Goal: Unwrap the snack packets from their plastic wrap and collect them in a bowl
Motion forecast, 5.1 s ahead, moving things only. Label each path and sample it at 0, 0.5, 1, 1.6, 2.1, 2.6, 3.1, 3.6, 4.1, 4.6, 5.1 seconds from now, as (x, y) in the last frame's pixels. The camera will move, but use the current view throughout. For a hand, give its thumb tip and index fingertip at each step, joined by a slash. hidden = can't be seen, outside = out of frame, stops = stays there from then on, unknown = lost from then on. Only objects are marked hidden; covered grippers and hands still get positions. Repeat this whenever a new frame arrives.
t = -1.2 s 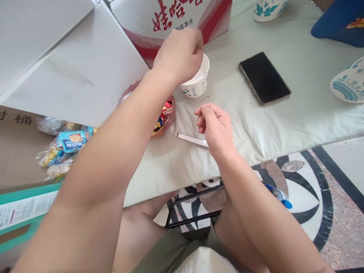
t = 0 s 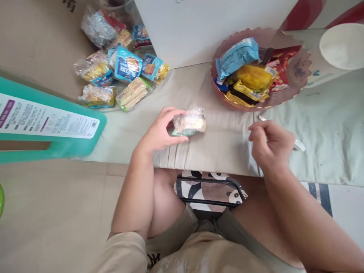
plastic-wrapped bundle of yellow and green snack packets: (189, 123) (207, 121) (220, 126) (206, 106) (201, 113) (230, 137) (228, 131) (231, 133) (235, 133) (237, 136) (227, 139)
white utility knife: (295, 142) (274, 134) (238, 138) (242, 144) (275, 132) (286, 135) stops
left hand: (189, 135)/(186, 113) (207, 125)/(199, 103) (223, 140)/(219, 113) (207, 114)/(200, 97) (205, 124)/(192, 100) (218, 128)/(214, 117) (189, 123)/(184, 127) (197, 122)/(197, 122) (207, 126)/(206, 116) (209, 145)/(207, 150) (195, 161)/(194, 168)
right hand: (255, 129)/(248, 133) (271, 138)/(268, 135) (231, 140)/(226, 146) (238, 146)/(238, 158) (271, 134)/(268, 125) (247, 141)/(239, 124) (282, 134)/(273, 133) (264, 133)/(261, 134) (274, 146)/(272, 150) (262, 167)/(257, 171) (258, 154)/(266, 165)

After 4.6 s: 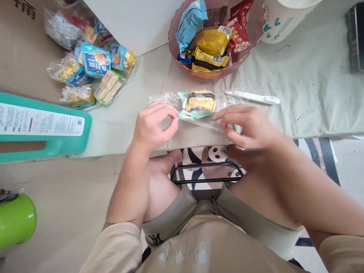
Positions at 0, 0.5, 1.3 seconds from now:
plastic-wrapped bundle of yellow and green snack packets: (198, 105) (196, 112) (189, 113)
left hand: (174, 119)/(174, 124) (171, 139)/(171, 146) (153, 102)/(147, 101)
right hand: (228, 130)/(225, 136) (227, 121)/(237, 130) (196, 125)/(182, 108)

